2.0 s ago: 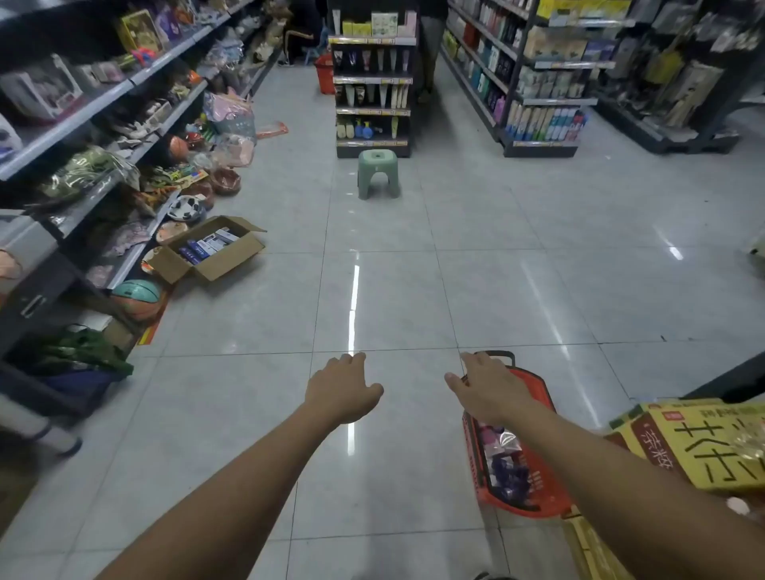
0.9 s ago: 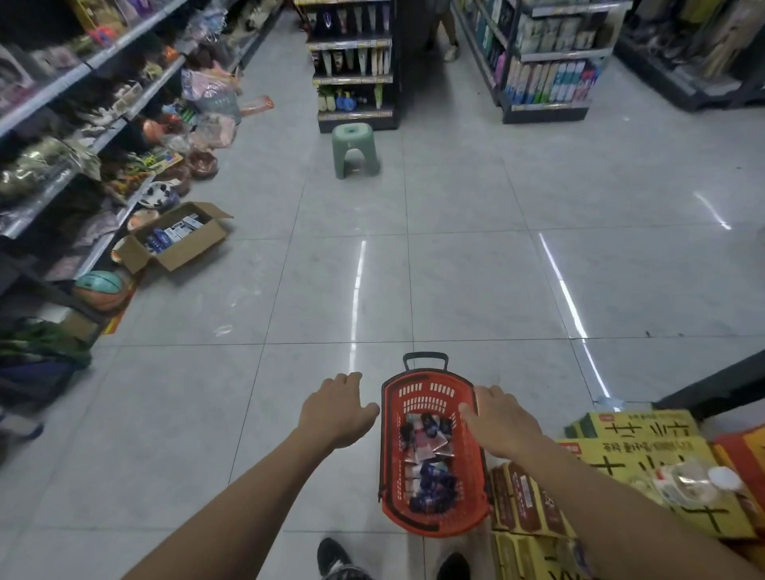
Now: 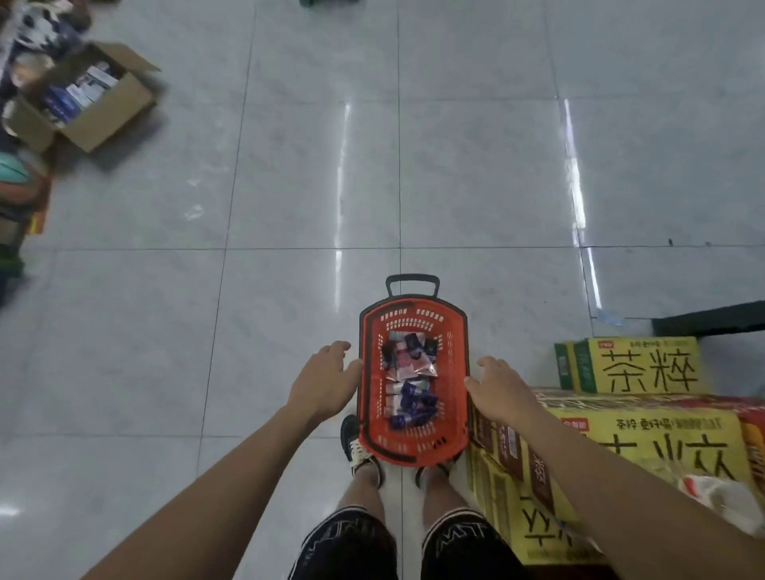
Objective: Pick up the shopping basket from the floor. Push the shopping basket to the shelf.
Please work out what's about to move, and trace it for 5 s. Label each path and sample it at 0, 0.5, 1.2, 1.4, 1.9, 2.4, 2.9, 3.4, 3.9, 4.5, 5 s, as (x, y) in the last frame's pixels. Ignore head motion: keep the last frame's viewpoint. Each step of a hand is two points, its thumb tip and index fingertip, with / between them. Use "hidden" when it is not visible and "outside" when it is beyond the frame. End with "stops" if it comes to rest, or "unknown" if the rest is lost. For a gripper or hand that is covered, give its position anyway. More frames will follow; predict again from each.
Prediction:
red shopping basket: (412, 380) (412, 380) (411, 366) (412, 368) (407, 369) (369, 393) (354, 362) (404, 224) (435, 101) outside outside
silver and black Softto tube: hidden (428, 340) (426, 349) (428, 345) (429, 333) (397, 336) (387, 303) (434, 172) (466, 53) outside outside
blue Nivea tube: hidden hidden (416, 388) (416, 392) (409, 415) (364, 463) (344, 428) (408, 263) (447, 120) outside outside
silver and black Softto tube: hidden (416, 340) (414, 345) (414, 340) (406, 327) (362, 333) (349, 299) (406, 161) (441, 37) outside outside
blue Nivea tube: hidden hidden (409, 401) (409, 405) (396, 442) (343, 502) (320, 464) (389, 292) (433, 143) outside outside
left hand: (360, 356)/(348, 342) (377, 380)/(362, 373) (375, 364)/(366, 363) (372, 356)/(361, 356) (337, 333)/(318, 330) (252, 324)/(233, 328) (236, 292)/(218, 299) (315, 144)/(289, 159) (356, 13)/(332, 35) outside outside
right hand: (467, 373)/(477, 363) (462, 375)/(471, 374) (452, 372)/(460, 371) (458, 367)/(464, 365) (472, 348)/(489, 343) (452, 335)/(489, 333) (445, 315)/(487, 317) (489, 163)/(520, 168) (517, 35)/(543, 46) outside outside

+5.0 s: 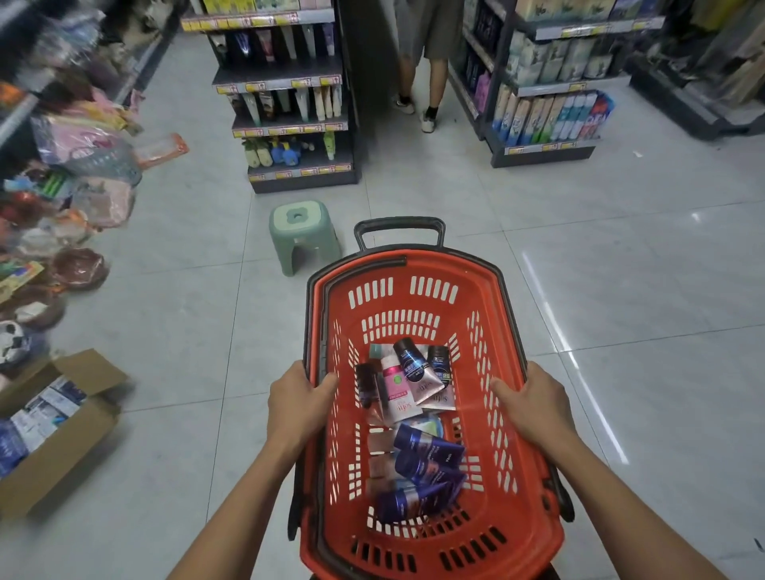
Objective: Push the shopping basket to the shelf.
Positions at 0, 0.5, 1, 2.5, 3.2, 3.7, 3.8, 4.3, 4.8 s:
red shopping basket: (421, 419) (462, 276) (442, 214) (415, 79) (387, 57) (331, 44) (324, 43) (301, 31) (292, 53)
silver and black Softto tube: (439, 372) (477, 242) (455, 188) (424, 65) (391, 45) (326, 33) (318, 33) (291, 26) (275, 49)
blue Nivea tube: (426, 470) (477, 311) (452, 240) (424, 93) (396, 66) (344, 51) (338, 49) (319, 36) (305, 53)
silver and black Softto tube: (416, 368) (458, 240) (439, 187) (413, 64) (382, 46) (319, 37) (311, 37) (286, 30) (273, 54)
blue Nivea tube: (411, 502) (470, 330) (447, 254) (420, 99) (394, 71) (347, 55) (342, 53) (325, 38) (312, 54)
left hand: (344, 364)/(321, 372) (398, 237)/(376, 249) (389, 178)/(371, 190) (374, 62)/(365, 70) (349, 48)/(343, 56) (293, 44)/(290, 54) (287, 44)/(284, 53) (271, 34)/(269, 44) (271, 59)/(271, 72)
right hand: (491, 374)/(512, 376) (514, 242)/(531, 246) (489, 188)/(504, 194) (447, 64)/(456, 70) (411, 42)/(420, 46) (344, 30)/(351, 29) (335, 30)/(343, 27) (302, 22)/(307, 19) (286, 40)/(284, 44)

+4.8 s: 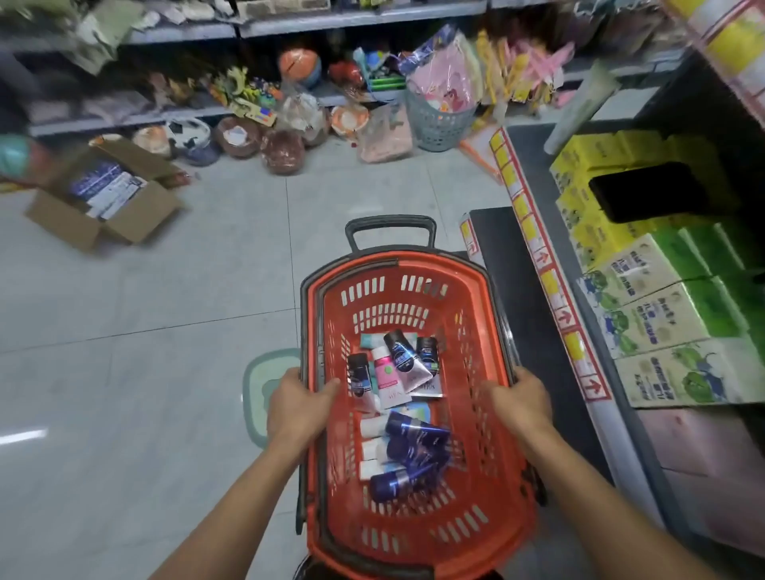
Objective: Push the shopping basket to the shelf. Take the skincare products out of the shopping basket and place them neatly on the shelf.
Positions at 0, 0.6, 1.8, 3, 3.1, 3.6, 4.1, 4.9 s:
red shopping basket: (411, 414) (388, 390) (402, 373) stops
silver and black Softto tube: (428, 362) (402, 363) (412, 355) hidden hidden hidden hidden hidden
blue Nivea tube: (416, 453) (398, 420) (409, 402) hidden hidden hidden hidden hidden
silver and black Softto tube: (406, 359) (387, 361) (398, 353) hidden hidden hidden hidden hidden
blue Nivea tube: (404, 482) (390, 416) (400, 400) hidden hidden hidden hidden hidden
left hand: (342, 371)/(324, 372) (358, 395)/(353, 386) (369, 375)/(359, 364) (274, 374)/(285, 350) (275, 376)/(287, 354) (387, 343)/(395, 334) (448, 341)/(445, 335) (444, 275)/(446, 281)
right hand: (486, 381)/(495, 370) (424, 378)/(432, 378) (431, 372)/(451, 367) (364, 420)/(374, 415) (362, 426)/(373, 420) (414, 436)/(415, 444) (448, 446)/(441, 449) (433, 381)/(418, 394)

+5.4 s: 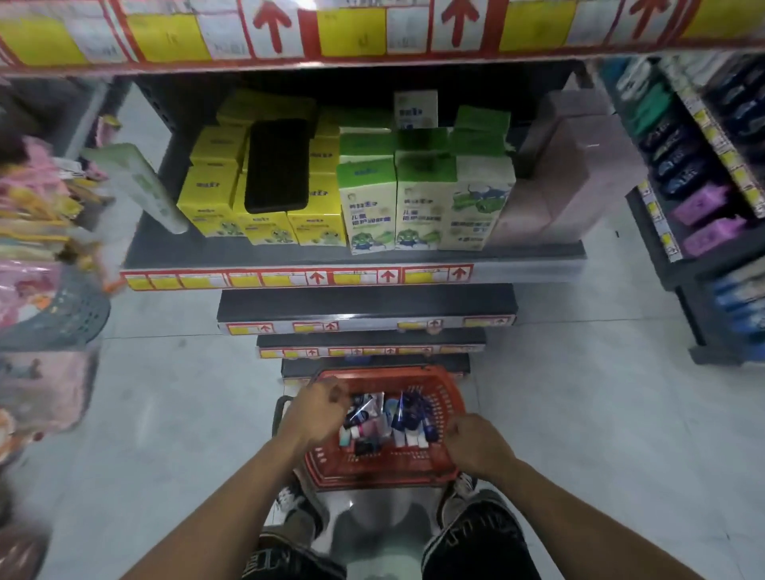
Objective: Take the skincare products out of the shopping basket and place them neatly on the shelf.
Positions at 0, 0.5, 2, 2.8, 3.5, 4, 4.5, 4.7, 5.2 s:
silver and black Softto tube: hidden hidden (372, 400) (372, 400) (372, 401) (366, 399) (362, 400) (355, 401) (350, 401)
blue Nivea tube: hidden hidden (413, 412) (413, 412) (418, 409) (410, 407) (404, 396) (403, 395) (399, 388)
left hand: (346, 396)/(353, 402) (353, 402)/(359, 403) (356, 405)/(359, 407) (352, 410)/(358, 392) (358, 410)/(358, 389) (360, 410)/(353, 395) (365, 413)/(361, 403) stops
right hand: (446, 433)/(450, 446) (414, 416)/(415, 415) (413, 416)/(420, 423) (418, 426)/(428, 414) (408, 426)/(423, 420) (407, 427)/(416, 419) (398, 414)/(412, 407) (392, 414)/(408, 405) (386, 413)/(401, 394)

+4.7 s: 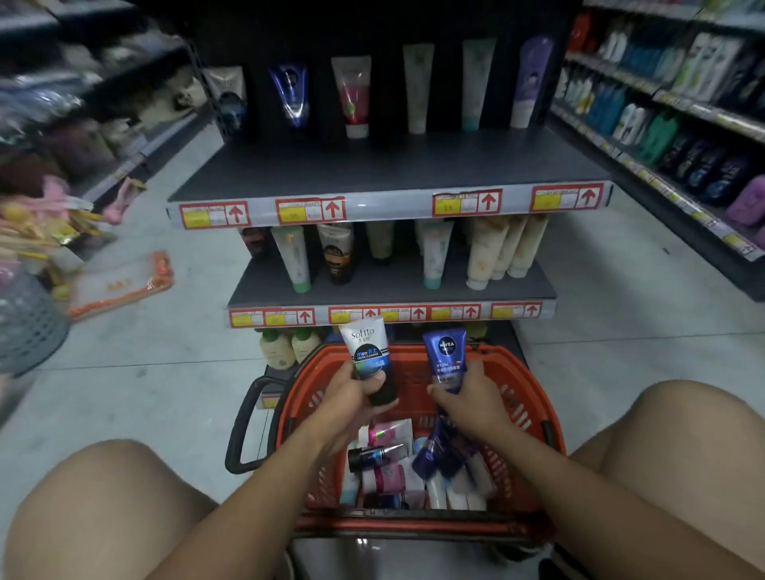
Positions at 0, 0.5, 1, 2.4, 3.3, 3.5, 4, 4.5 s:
silver and black Softto tube: (369, 354) (362, 316) (319, 248) (230, 131) (225, 104) stops
blue Nivea tube: (446, 359) (442, 317) (407, 239) (315, 130) (292, 99) stops
left hand: (385, 381)/(381, 361) (390, 347)/(363, 323) (351, 276)/(319, 257) (255, 166)/(222, 158) (245, 131)/(218, 132) stops
right hand: (431, 389)/(455, 375) (423, 359)/(446, 323) (379, 278)/(414, 243) (303, 172)/(329, 154) (284, 140)/(302, 130) stops

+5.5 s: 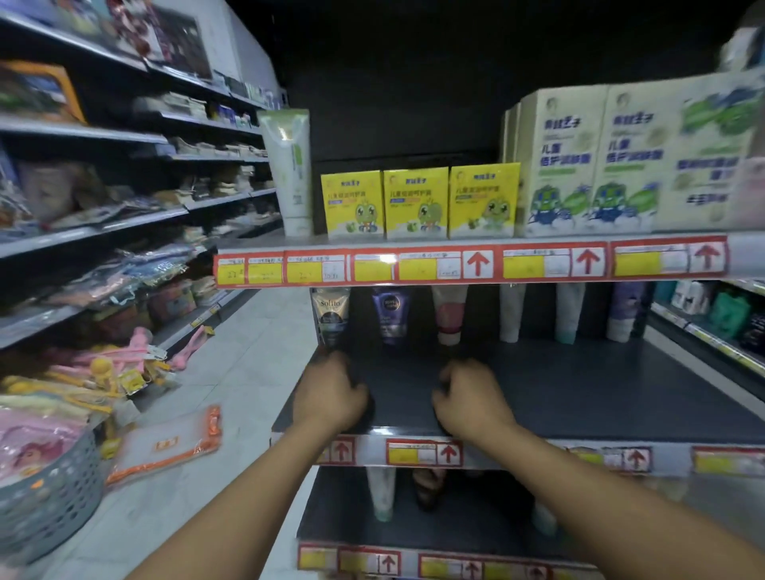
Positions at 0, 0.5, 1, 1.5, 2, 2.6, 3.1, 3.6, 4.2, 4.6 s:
silver and black Softto tube: hidden hidden outside outside outside outside outside outside outside (452, 543)
blue Nivea tube: hidden hidden hidden outside outside outside outside outside outside (547, 546)
left hand: (362, 381)/(353, 373) (446, 458)/(431, 425) outside/(481, 544) outside outside outside outside outside outside outside/(434, 525)
right hand: (438, 391)/(444, 387) (515, 457)/(510, 437) outside/(566, 568) outside outside outside outside outside outside outside/(540, 544)

